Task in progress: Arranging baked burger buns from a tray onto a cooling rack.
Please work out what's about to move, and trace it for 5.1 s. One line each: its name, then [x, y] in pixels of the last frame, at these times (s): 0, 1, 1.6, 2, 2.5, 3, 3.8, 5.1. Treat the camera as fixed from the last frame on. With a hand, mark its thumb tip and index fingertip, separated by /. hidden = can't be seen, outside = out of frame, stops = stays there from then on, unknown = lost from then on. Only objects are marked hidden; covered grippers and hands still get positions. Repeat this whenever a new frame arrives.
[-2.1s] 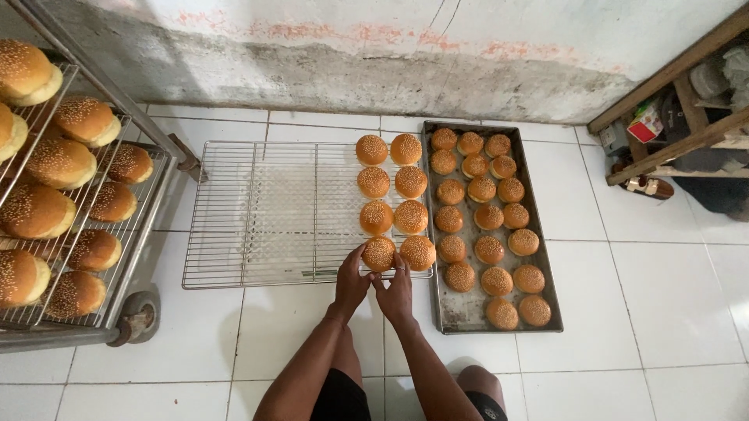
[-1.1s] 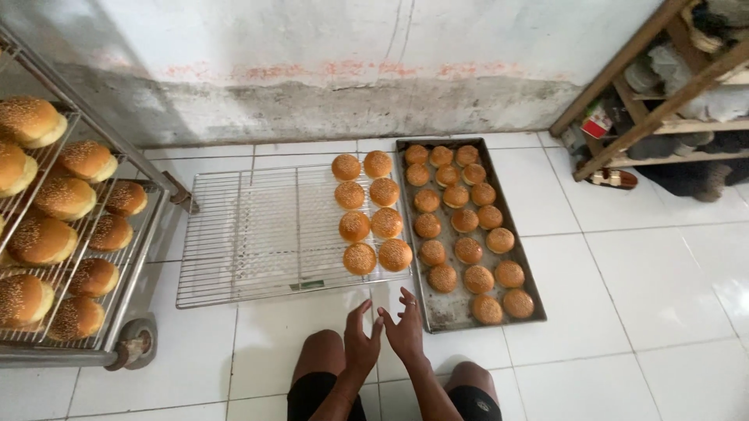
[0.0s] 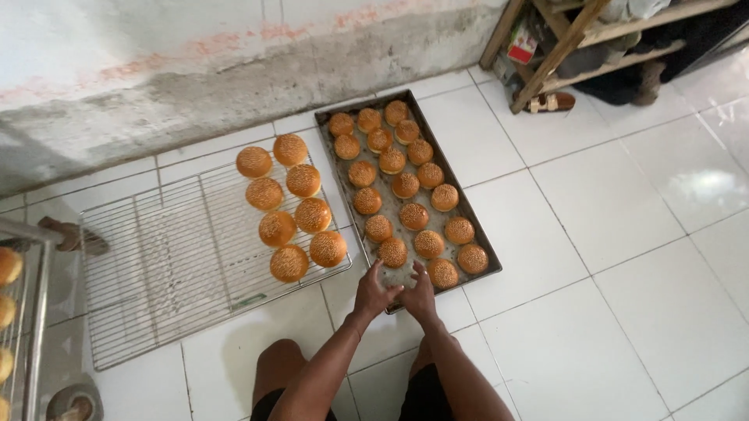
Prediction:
sesame burger bun: [392, 251] [389, 253] [393, 267] [360, 283] [289, 301] [224, 243] [213, 175] [205, 172]
left hand: [402, 286]/[379, 258] [391, 271]/[373, 247] [395, 290]/[373, 262] [365, 309]/[336, 277] [302, 329]/[260, 303] [238, 266]/[199, 244] [222, 192]/[201, 175] [247, 241]/[211, 212]
right hand: [390, 287]/[415, 262] [384, 267]/[404, 242] [382, 290]/[412, 255] [344, 307]/[380, 263] [279, 331]/[310, 274] [225, 269]/[250, 218] [211, 190]/[229, 171] [241, 242]/[265, 206]

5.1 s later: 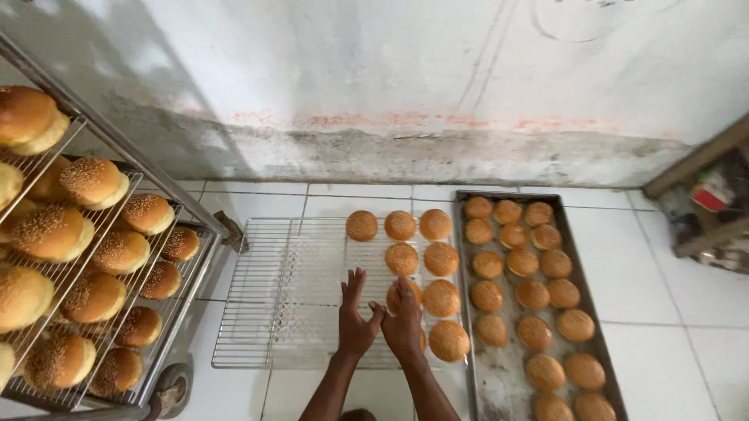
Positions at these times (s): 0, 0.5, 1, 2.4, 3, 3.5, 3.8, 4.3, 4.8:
sesame burger bun: [552, 409] [552, 409] [552, 409] [536, 401] [534, 403] [544, 401] [522, 406] outside [386, 393]
left hand: [380, 306]/[362, 270] [471, 402]/[448, 352] outside/[505, 408] [533, 415]/[514, 396] [530, 418]/[514, 387] outside/[516, 379] outside/[492, 380] outside/[413, 394] [393, 414]/[359, 374]
right hand: [373, 303]/[403, 276] [453, 382]/[490, 355] outside/[532, 416] [525, 418]/[558, 404] [522, 418]/[555, 404] outside/[569, 402] outside/[553, 409] outside/[476, 409] [379, 416]/[411, 376]

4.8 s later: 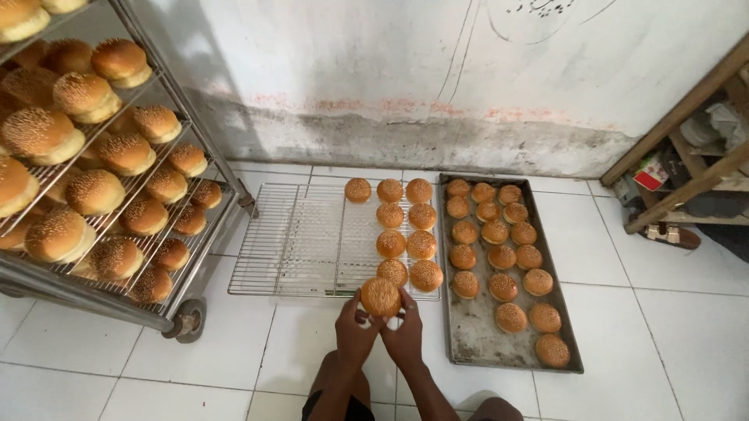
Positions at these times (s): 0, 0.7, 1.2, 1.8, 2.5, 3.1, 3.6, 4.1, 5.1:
sesame burger bun: [380, 297] [354, 214] stops
sesame burger bun: [510, 317] [510, 317] [510, 317] [510, 317] [510, 317] [510, 317] [510, 317] [510, 317] [494, 321]
left hand: [385, 317]/[359, 288] [360, 227]/[342, 211] [358, 226]/[342, 208] [355, 234]/[332, 215] [388, 279]/[373, 246] [445, 325]/[429, 285] [474, 348]/[465, 309] [498, 337]/[486, 310] [488, 341]/[477, 318]
right hand: [374, 316]/[401, 287] [351, 227]/[364, 212] [347, 231]/[368, 208] [347, 237]/[367, 210] [373, 277]/[406, 251] [427, 319]/[466, 296] [461, 339]/[501, 323] [491, 332]/[523, 321] [488, 325]/[515, 319]

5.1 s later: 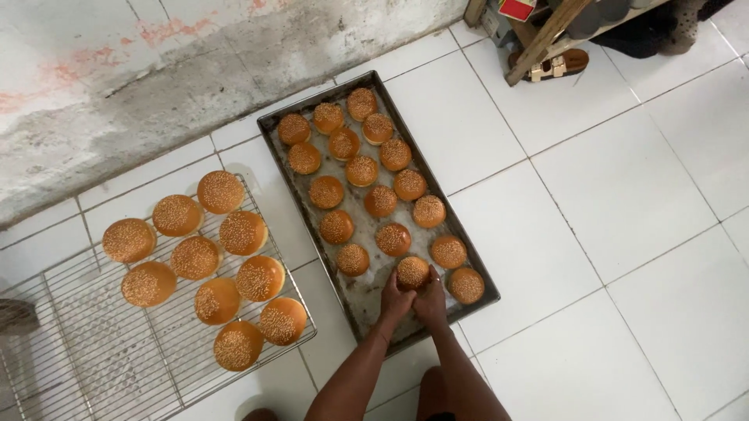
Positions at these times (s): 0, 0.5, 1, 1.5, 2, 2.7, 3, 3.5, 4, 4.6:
sesame burger bun: [412, 271] [404, 276] [373, 334] [329, 379] [216, 362] [180, 293] [181, 291] [174, 299] [180, 306] [180, 306]
left hand: [413, 291]/[396, 265] [411, 302]/[384, 265] [388, 358]/[346, 323] [348, 403]/[299, 376] [239, 375]/[183, 372] [198, 304]/[165, 295] [197, 302]/[163, 296] [196, 309]/[148, 307] [196, 339]/[140, 333] [304, 416]/[255, 380]
right hand: [404, 290]/[432, 262] [402, 303]/[425, 266] [363, 362]/[400, 322] [317, 414]/[350, 362] [208, 401]/[238, 338] [185, 318]/[192, 286] [191, 314]/[193, 277] [174, 329]/[183, 278] [166, 359]/[188, 306] [283, 413]/[315, 360]

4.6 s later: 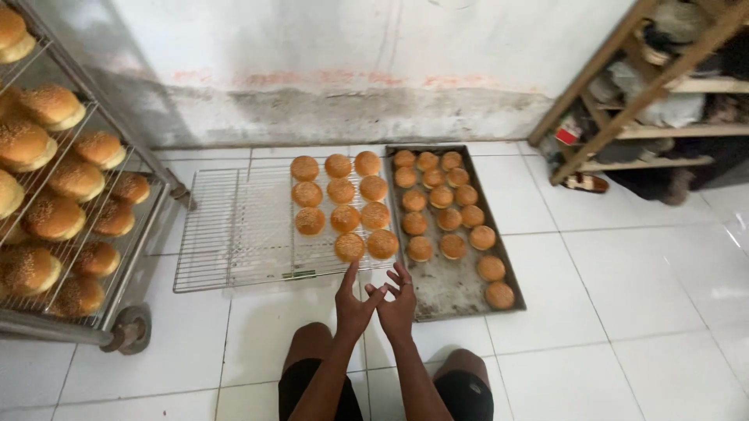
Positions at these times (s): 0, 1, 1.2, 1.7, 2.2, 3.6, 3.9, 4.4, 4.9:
sesame burger bun: [420, 249] [420, 249] [420, 249] [420, 249] [407, 258] [434, 253] [432, 260] [405, 278] [356, 284]
left hand: [384, 289]/[356, 260] [434, 292]/[412, 261] [437, 290]/[415, 260] [430, 270]/[409, 251] [412, 271]/[391, 257] [438, 274]/[415, 243] [436, 283]/[414, 252] [410, 299]/[386, 271] [368, 301]/[337, 278]
right hand: [368, 286]/[396, 263] [419, 288]/[449, 271] [422, 284]/[450, 271] [419, 269]/[436, 259] [404, 267]/[422, 252] [421, 276]/[448, 257] [417, 280]/[447, 265] [391, 297]/[421, 275] [347, 303]/[377, 276]

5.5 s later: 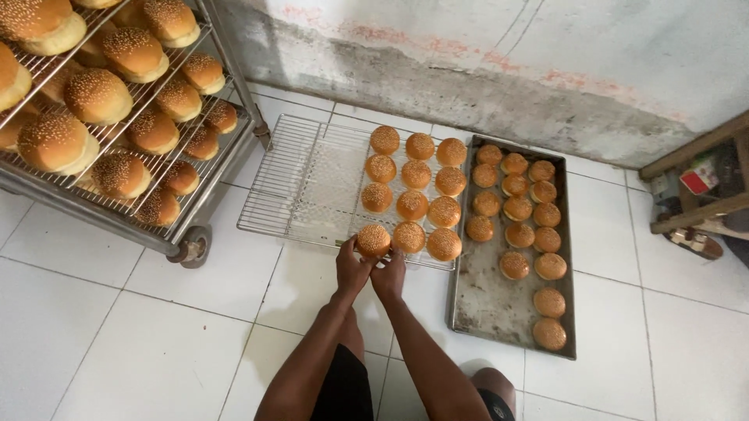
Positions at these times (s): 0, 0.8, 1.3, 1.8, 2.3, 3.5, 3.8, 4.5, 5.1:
left hand: [380, 256]/[357, 235] [375, 251]/[353, 223] [374, 253]/[352, 228] [376, 253]/[353, 227] [399, 273]/[370, 240] [512, 369]/[492, 319] [533, 384]/[515, 329] [535, 364]/[521, 317] [528, 312]/[512, 281]
right hand: [364, 257]/[389, 239] [365, 253]/[387, 231] [358, 255]/[386, 234] [358, 255]/[388, 235] [377, 270]/[412, 248] [494, 358]/[546, 347] [514, 367]/[562, 359] [518, 351]/[557, 347] [520, 304]/[545, 303]

